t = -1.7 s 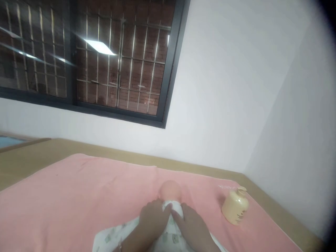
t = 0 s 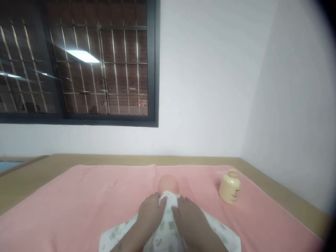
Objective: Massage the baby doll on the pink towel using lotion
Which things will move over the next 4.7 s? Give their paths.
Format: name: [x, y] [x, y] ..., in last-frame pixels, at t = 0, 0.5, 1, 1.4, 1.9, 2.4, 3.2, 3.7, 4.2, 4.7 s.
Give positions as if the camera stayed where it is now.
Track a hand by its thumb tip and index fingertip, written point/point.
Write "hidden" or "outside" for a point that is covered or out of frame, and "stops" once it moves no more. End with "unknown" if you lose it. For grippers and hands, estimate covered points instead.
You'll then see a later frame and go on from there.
baby doll in white patterned onesie: [168, 224] [171, 225] [172, 229] [171, 233] [173, 236] [175, 238] [174, 239] [176, 240] [174, 241] [175, 243]
left hand: [164, 196]/[161, 204] [167, 209]/[163, 202] [168, 213]/[164, 202] [170, 208]/[168, 205] [171, 213]/[166, 201] [173, 217]/[167, 200] [173, 209]/[169, 200] [169, 217]/[167, 203] [169, 201]/[164, 206] [169, 201]/[164, 207]
right hand: [176, 206]/[176, 203] [175, 200]/[177, 204] [175, 200]/[176, 205] [175, 208]/[177, 215] [177, 201]/[179, 209] [178, 200]/[180, 205] [177, 203]/[178, 211] [177, 199]/[178, 206] [176, 197]/[179, 200] [177, 196]/[180, 203]

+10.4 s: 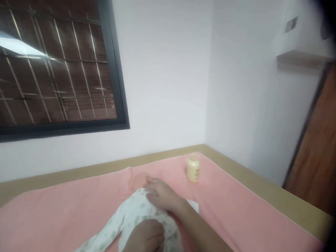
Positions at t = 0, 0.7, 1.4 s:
baby doll in white patterned onesie: [145, 219] [154, 195] [154, 196]
left hand: [147, 227]/[152, 230] [170, 174]/[172, 181] [179, 148]/[186, 153]
right hand: [149, 194]/[142, 185] [199, 146]/[195, 143] [193, 155]/[189, 155]

